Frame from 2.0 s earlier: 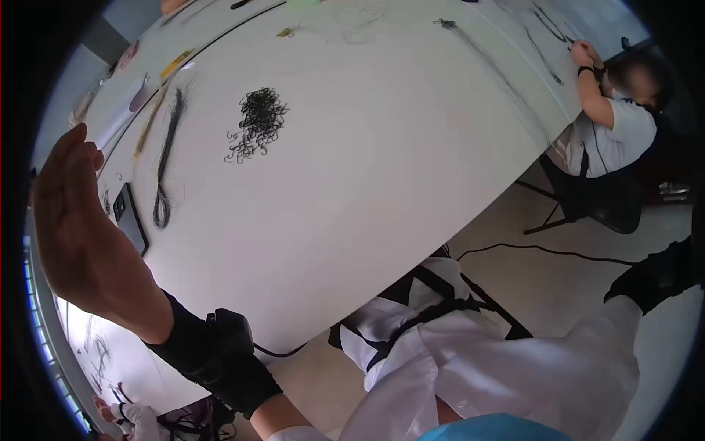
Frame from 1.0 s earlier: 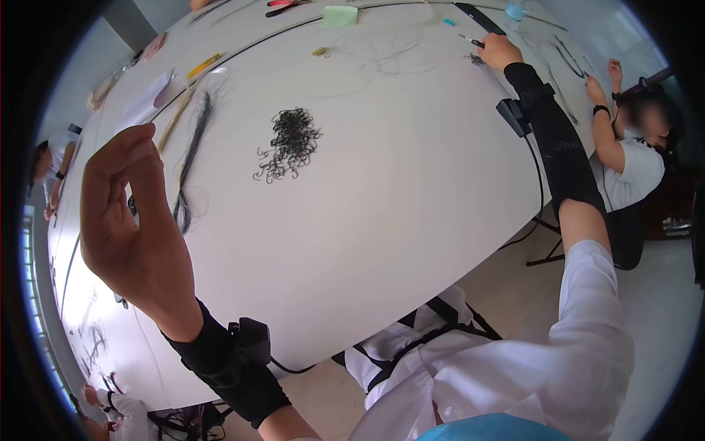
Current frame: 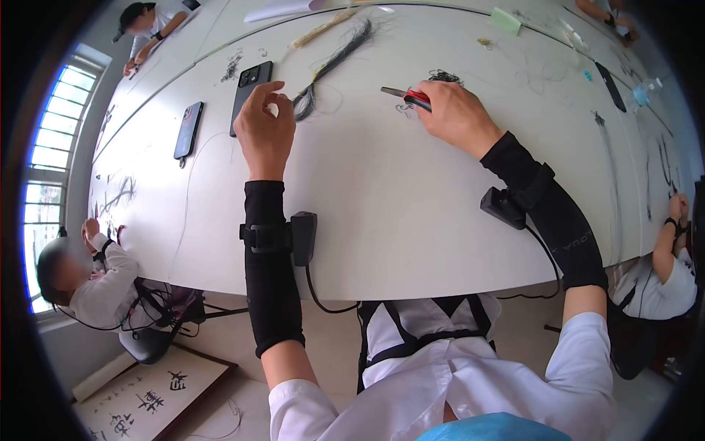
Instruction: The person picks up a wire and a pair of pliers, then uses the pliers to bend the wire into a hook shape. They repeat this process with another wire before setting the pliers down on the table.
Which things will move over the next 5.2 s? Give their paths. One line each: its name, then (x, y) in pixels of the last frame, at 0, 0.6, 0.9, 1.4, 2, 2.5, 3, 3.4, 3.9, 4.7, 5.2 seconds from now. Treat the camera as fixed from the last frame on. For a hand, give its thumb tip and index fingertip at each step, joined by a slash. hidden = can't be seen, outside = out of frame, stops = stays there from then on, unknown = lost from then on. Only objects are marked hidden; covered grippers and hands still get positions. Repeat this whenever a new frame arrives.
red and black pliers: (412, 98) (429, 75) (478, 47) (480, 52) (490, 26) (485, 10) (484, 13) (479, 15) (495, 9) (502, 9) (504, 7)
thin wire strand: hidden hidden hidden hidden (450, 23) (459, 12) (458, 11) (455, 20) (471, 27) (474, 27) (482, 36)
left hand: (282, 99)/(280, 86) (413, 93)/(416, 83) (420, 61)/(418, 60) (429, 18)/(433, 23) (436, 18)/(440, 20) (443, 10)/(455, 11) (441, 6)/(454, 6) (441, 13)/(454, 13) (454, 25)/(469, 30) (464, 26)/(477, 36) (465, 33)/(476, 39)
right hand: (419, 106)/(424, 98) (422, 86)/(435, 106) (470, 58)/(476, 59) (476, 59)/(485, 59) (478, 37)/(482, 43) (465, 20)/(464, 25) (468, 22)/(460, 28) (464, 28)/(464, 33) (481, 18)/(478, 24) (482, 11)/(472, 24) (491, 12)/(474, 26)

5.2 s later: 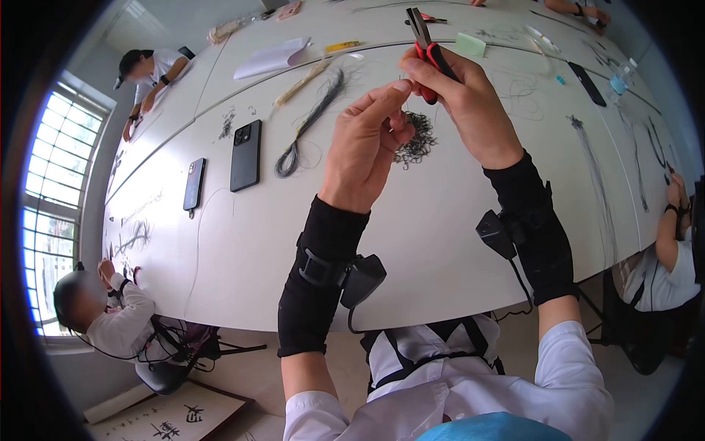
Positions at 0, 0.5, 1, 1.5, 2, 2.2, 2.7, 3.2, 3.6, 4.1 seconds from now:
red and black pliers: (427, 51) (422, 61) (425, 59) (434, 51) (451, 47) (490, 35) (450, 73) (486, 46) (420, 68) (423, 78)
thin wire strand: (412, 85) (407, 89) (408, 92) (369, 122) (310, 153) (301, 139) (417, 135) (347, 127) (374, 139) (375, 127)
left hand: (397, 87)/(409, 89) (406, 89)/(408, 97) (398, 87)/(407, 94) (350, 69)/(361, 74) (311, 82)/(321, 86) (276, 118)/(277, 123) (405, 126)/(409, 131) (339, 121)/(342, 121) (363, 136)/(362, 132) (359, 135)/(358, 130)
right hand: (412, 62)/(406, 76) (405, 77)/(404, 85) (407, 71)/(406, 82) (450, 34)/(411, 68) (463, 35)/(434, 49) (497, 22)/(471, 42) (473, 45)/(452, 117) (482, 38)/(463, 59) (404, 84)/(397, 101) (397, 102)/(399, 115)

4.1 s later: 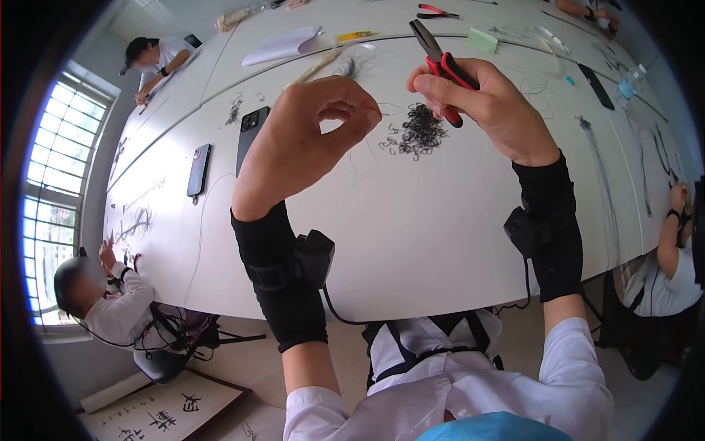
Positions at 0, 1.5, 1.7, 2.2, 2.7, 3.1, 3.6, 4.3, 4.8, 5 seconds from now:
red and black pliers: (442, 66) (442, 62) (438, 65) (441, 64) (447, 67) (429, 74) (431, 76) (430, 79) stops
thin wire strand: (392, 112) (399, 106) (399, 107) (394, 90) (391, 95) (404, 108) (404, 106) (402, 109) (399, 108) (404, 103)
left hand: (375, 118)/(375, 114) (382, 109)/(377, 102) (382, 108)/(376, 103) (377, 105)/(379, 99) (374, 102)/(372, 100) (390, 114)/(389, 107) (391, 110)/(383, 102) (391, 115)/(388, 108) (386, 106)/(387, 97) (395, 103)/(396, 96)
right hand: (416, 88)/(415, 102) (422, 83)/(427, 95) (418, 87)/(421, 97) (419, 82)/(423, 98) (430, 78)/(422, 85) (409, 95)/(421, 109) (415, 98)/(428, 112) (413, 105)/(425, 116) stops

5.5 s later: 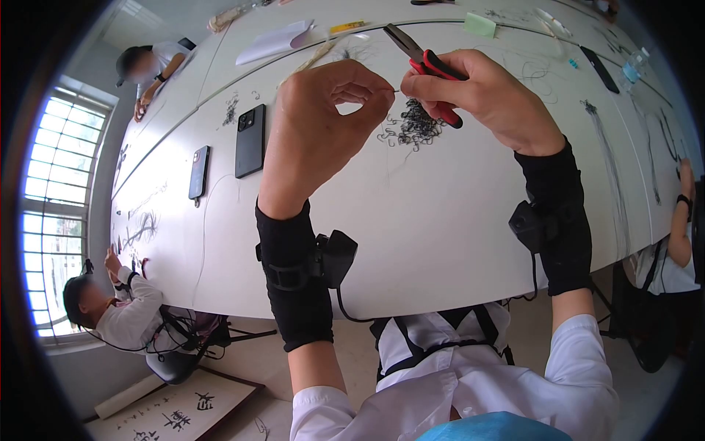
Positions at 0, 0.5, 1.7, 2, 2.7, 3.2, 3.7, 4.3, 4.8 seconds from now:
red and black pliers: (425, 64) (430, 58) (423, 46) (424, 49) (412, 51) (424, 45) (425, 48) (403, 62) (424, 49)
thin wire strand: (398, 92) (396, 86) (404, 87) (401, 80) (393, 67) (401, 61) (403, 80) (377, 56) (399, 62)
left hand: (387, 98)/(382, 89) (382, 95)/(378, 90) (393, 96)/(390, 90) (391, 90)/(392, 81) (385, 78)/(383, 76) (392, 75)/(388, 68) (393, 86)/(389, 79) (367, 66)/(364, 64) (387, 73)/(383, 68)
right hand: (408, 88)/(424, 102) (406, 79)/(426, 97) (403, 68)/(416, 73) (401, 67)/(411, 90) (396, 71)/(408, 48) (400, 68)/(413, 72) (408, 68)/(419, 54) (386, 80)/(400, 72) (398, 72)/(410, 69)

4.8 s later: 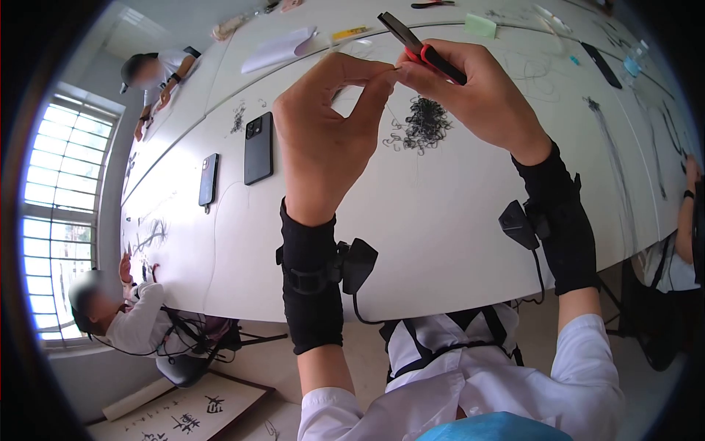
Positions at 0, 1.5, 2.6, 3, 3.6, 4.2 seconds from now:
red and black pliers: (422, 54) (418, 60) (443, 40) (418, 63) (442, 47) (419, 54)
thin wire strand: (398, 68) (391, 60) (423, 79) (393, 61) (421, 78) (388, 64)
left hand: (386, 80)/(382, 75) (380, 73)/(377, 68) (403, 86)/(401, 81) (381, 72)/(375, 66) (403, 89)/(401, 80) (376, 65)/(378, 57)
right hand: (397, 78)/(410, 74) (397, 83)/(411, 80) (415, 67)/(429, 61) (400, 86)/(412, 75) (418, 67)/(434, 82) (405, 72)/(390, 90)

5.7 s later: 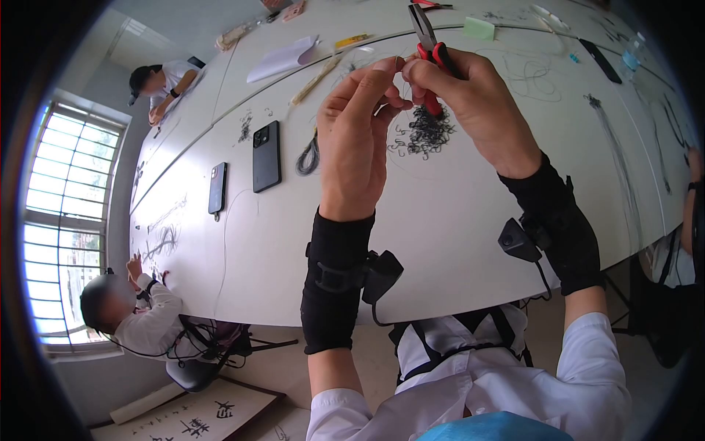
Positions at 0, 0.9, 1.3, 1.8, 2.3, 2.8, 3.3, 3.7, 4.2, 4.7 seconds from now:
red and black pliers: (431, 53) (425, 64) (409, 60) (414, 53) (635, 66) (614, 65) (440, 49) (440, 52) (441, 52) (440, 67)
thin wire strand: (402, 62) (391, 74) (386, 88) (381, 91) (373, 69) (389, 58) (408, 73) (413, 82) (413, 67) (424, 85)
left hand: (382, 69)/(398, 67) (371, 72)/(381, 71) (367, 68)/(366, 70) (365, 68)/(365, 71) (352, 79)/(353, 79) (363, 68)/(364, 70) (399, 77)/(401, 79) (402, 79)/(408, 86) (395, 75)/(404, 68) (407, 99)/(405, 84)
right hand: (412, 64)/(420, 91) (408, 73)/(415, 102) (413, 65)/(428, 87) (416, 60)/(444, 78) (632, 36)/(628, 53) (603, 62)/(612, 71) (413, 73)/(421, 82) (418, 72)/(422, 79) (422, 65)/(424, 89) (443, 73)/(438, 108)

